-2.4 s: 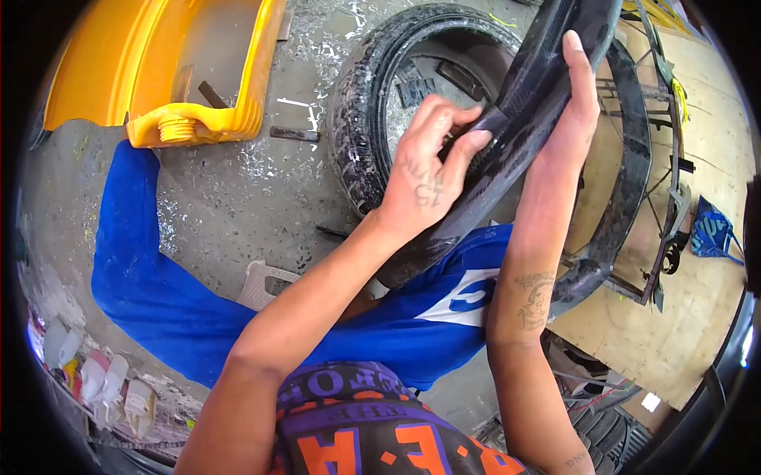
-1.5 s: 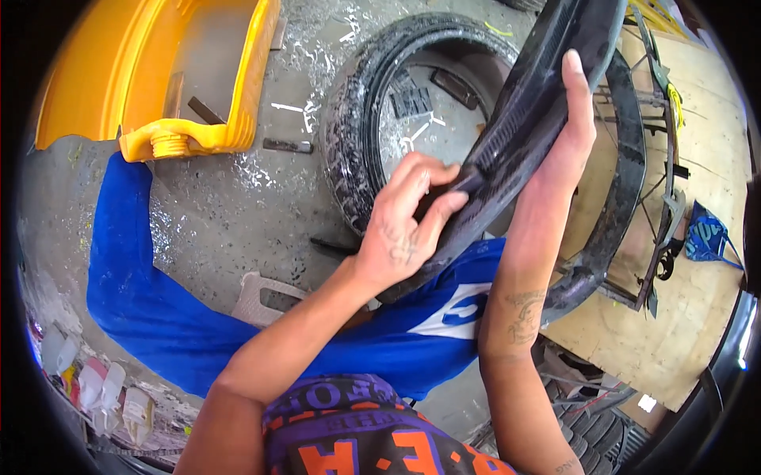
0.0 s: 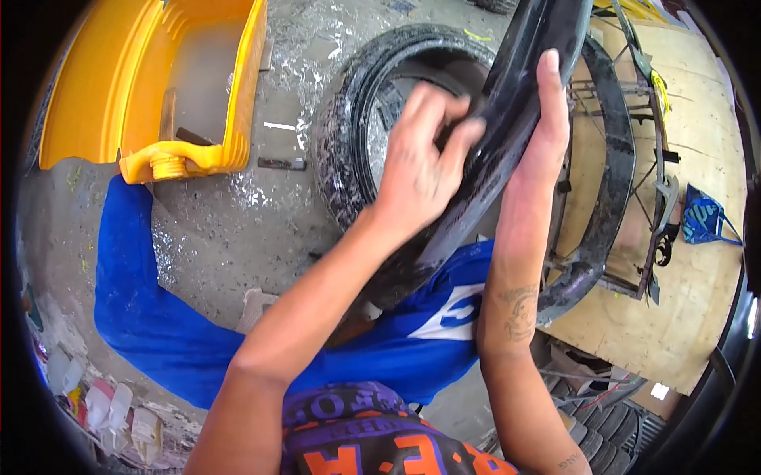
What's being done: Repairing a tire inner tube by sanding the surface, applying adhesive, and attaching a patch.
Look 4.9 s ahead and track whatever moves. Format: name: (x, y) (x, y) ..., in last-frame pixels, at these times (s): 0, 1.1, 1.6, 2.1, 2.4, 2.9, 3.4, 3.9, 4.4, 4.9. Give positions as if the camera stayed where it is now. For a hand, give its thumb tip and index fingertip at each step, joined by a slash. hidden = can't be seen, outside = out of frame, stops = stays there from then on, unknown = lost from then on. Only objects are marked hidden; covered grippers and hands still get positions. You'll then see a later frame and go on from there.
long curved black carbon-fiber panel: (505, 131) (511, 116) (521, 120) (536, 126) (534, 116) (534, 102) (529, 114) (537, 107) (537, 112) (528, 109)
small folded dark sandpaper: (476, 116) (487, 91) (288, 19) (241, 85) (439, 40) (481, 135) (468, 150) (499, 103) (483, 149) (484, 146)
left hand: (466, 135)/(456, 116) (487, 120)/(478, 106) (286, 25)/(276, 27) (225, 68)/(225, 59) (399, 49)/(394, 30) (483, 137)/(483, 114) (464, 161)/(464, 142) (485, 137)/(486, 114) (480, 143)/(482, 122) (479, 144)/(480, 125)
right hand: (553, 58)/(522, 54) (565, 67)/(521, 59) (584, 72)/(528, 58) (597, 79)/(547, 61) (590, 73)/(535, 55) (596, 84)/(541, 55) (596, 81)/(547, 56) (597, 83)/(546, 60) (598, 88)/(541, 62) (587, 76)/(532, 56)

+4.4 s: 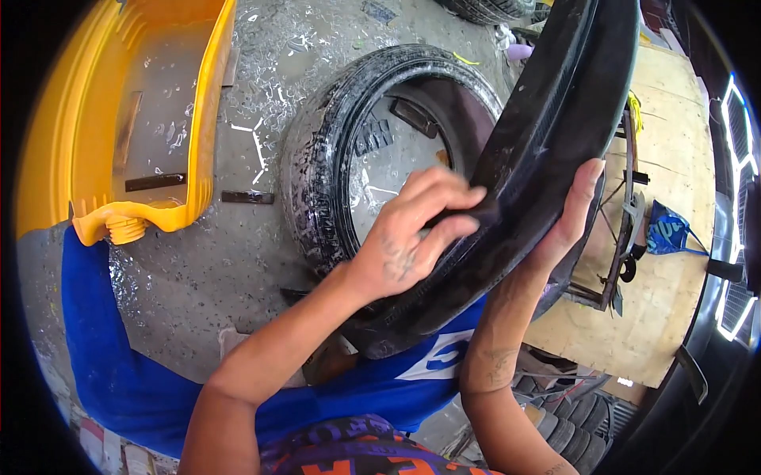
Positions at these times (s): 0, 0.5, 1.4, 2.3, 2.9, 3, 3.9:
long curved black carbon-fiber panel: (541, 172) (534, 171) (503, 158) (533, 167) (524, 176) (515, 176) (501, 188)
small folded dark sandpaper: (483, 211) (482, 206) (139, 100) (494, 176) (498, 165) (501, 146) (494, 185)
left hand: (479, 204)/(484, 181) (478, 204)/(480, 182) (138, 88)/(140, 81) (492, 183)/(496, 151) (484, 178)/(486, 153) (487, 167)/(489, 143) (478, 183)/(499, 161)
right hand: (610, 159)/(554, 117) (603, 147)/(548, 111) (574, 126)/(524, 96) (602, 148)/(544, 111) (591, 140)/(546, 105) (583, 137)/(538, 102) (571, 129)/(539, 90)

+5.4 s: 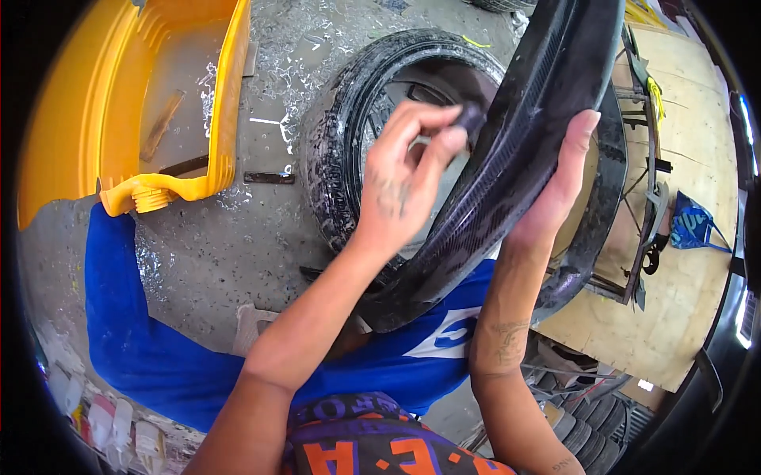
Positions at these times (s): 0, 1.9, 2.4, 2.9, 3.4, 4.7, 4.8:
long curved black carbon-fiber panel: (529, 148) (537, 144) (545, 140) (545, 145) (539, 147) (525, 152) (522, 162)
small folded dark sandpaper: (468, 121) hidden (488, 179) (493, 160) (481, 175) (471, 180) (443, 228)
left hand: (473, 131)/(469, 114) (219, 2)/(207, 13) (485, 181)/(490, 156) (487, 157)/(494, 136) (473, 177)/(481, 156) (464, 196)/(461, 182) (448, 226)/(444, 213)
right hand: (595, 118)/(539, 84) (614, 115)/(555, 79) (621, 130)/(570, 91) (618, 127)/(569, 93) (616, 124)/(566, 88) (610, 98)/(553, 65) (616, 106)/(557, 70)

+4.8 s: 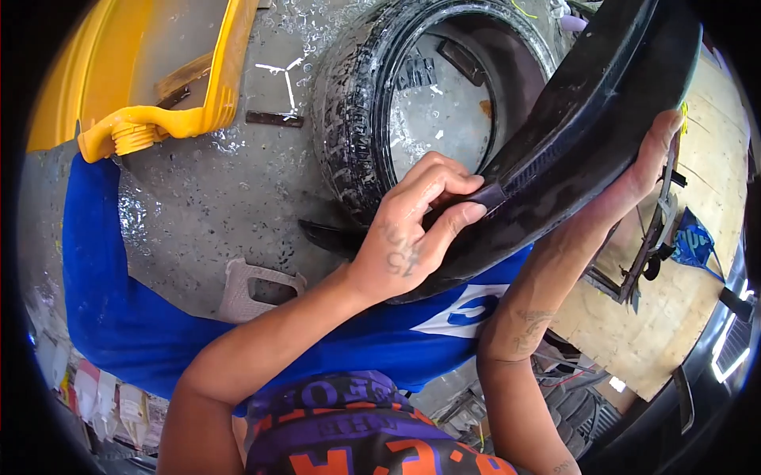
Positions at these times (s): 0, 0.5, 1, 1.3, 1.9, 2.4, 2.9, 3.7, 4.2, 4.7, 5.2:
long curved black carbon-fiber panel: (583, 142) (568, 142) (567, 152) (558, 153) (582, 162) (591, 166) (577, 157) (567, 158) (582, 154) (579, 155) (569, 155)
small folded dark sandpaper: (487, 196) (503, 143) (497, 147) (458, 119) hidden hidden hidden (501, 118) (487, 183) (509, 138) (517, 129)
left hand: (494, 195)/(491, 179) (489, 174)/(481, 174) (496, 160)/(483, 163) (467, 131)/(456, 136) (427, 8)/(394, 17) outside (388, 68)/(364, 44) (495, 150)/(481, 126) (478, 204)/(471, 187) (492, 175)/(490, 167) (497, 166)/(490, 163)
right hand: (685, 119)/(632, 62) (670, 109)/(619, 56) (677, 103)/(629, 51) (667, 107)/(624, 55) (676, 120)/(629, 61) (687, 146)/(662, 105) (678, 116)/(633, 62) (678, 131)/(648, 70) (677, 115)/(633, 64) (674, 122)/(649, 79) (666, 108)/(653, 65)

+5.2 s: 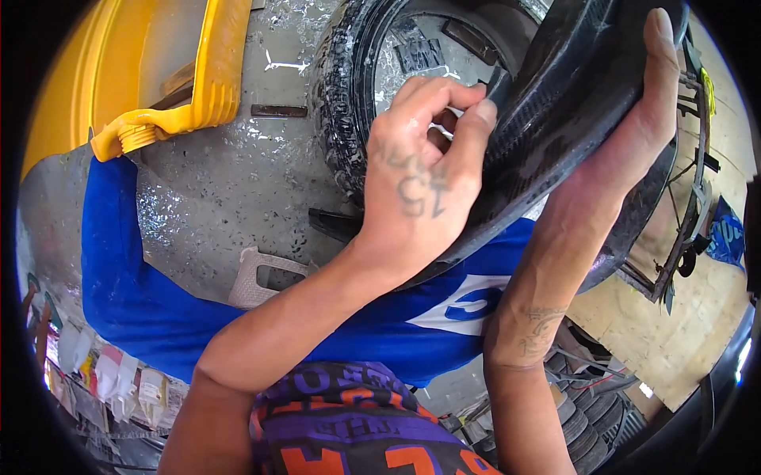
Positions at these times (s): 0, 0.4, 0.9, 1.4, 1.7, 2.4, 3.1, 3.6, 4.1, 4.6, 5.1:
long curved black carbon-fiber panel: (565, 113) (572, 114) (585, 112) (582, 106) (570, 99) (570, 106) (570, 6) (614, 45) (582, 57) (548, 59) (583, 76)
small folded dark sandpaper: (496, 88) (484, 133) (444, 125) (486, 133) (463, 155) (459, 93) (451, 101) (459, 101) (468, 100) (479, 99) (508, 119)
left hand: (476, 132)/(470, 131) (476, 141)/(473, 140) (439, 142)/(441, 139) (466, 152)/(466, 148) (465, 152)/(466, 148) (455, 118)/(456, 121) (453, 110)/(453, 105) outside outside (492, 141)/(492, 105) (481, 154)/(490, 120)
right hand: (668, 33)/outside (678, 36)/outside (674, 40)/(624, 6) (663, 35)/(607, 2) (664, 30)/outside (661, 34)/(605, 1) (571, 28)/(585, 28) (612, 55)/(599, 45) (641, 50)/(585, 29) (641, 38)/(585, 7) (652, 41)/(595, 11)

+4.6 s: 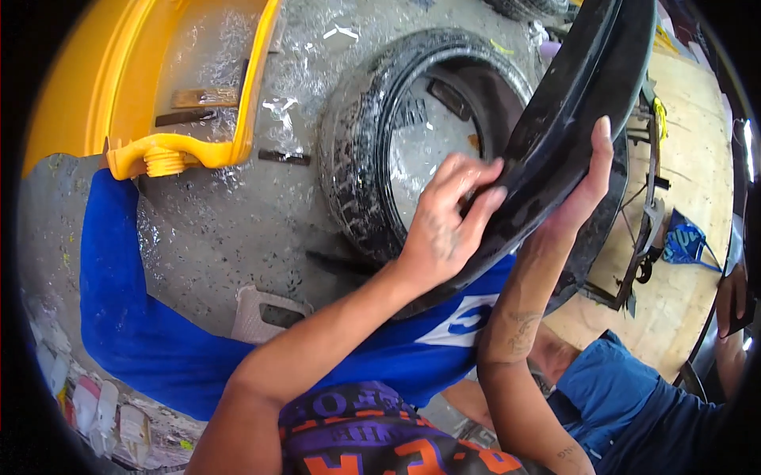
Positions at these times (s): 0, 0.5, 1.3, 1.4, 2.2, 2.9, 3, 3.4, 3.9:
long curved black carbon-fiber panel: (553, 148) (576, 163) (575, 163) (575, 166) (580, 168) (584, 161) (580, 159) (578, 160) (573, 169)
small folded dark sandpaper: (504, 176) (523, 191) (521, 178) (510, 204) (524, 184) (528, 193) (556, 153) (545, 120) (550, 167)
left hand: (511, 207)/(512, 181) (502, 215)/(510, 191) (509, 197)/(506, 185) (503, 215)/(502, 203) (515, 193)/(510, 184) (527, 192)/(529, 183) (542, 165)/(545, 157) (533, 148)/(534, 123) (531, 177)/(548, 153)
right hand: (619, 135)/(585, 111) (626, 139)/(592, 118) (624, 140)/(591, 119) (621, 140)/(589, 119) (636, 143)/(601, 115) (619, 143)/(589, 121) (616, 146)/(587, 123) (619, 145)/(584, 120) (611, 145)/(583, 121)

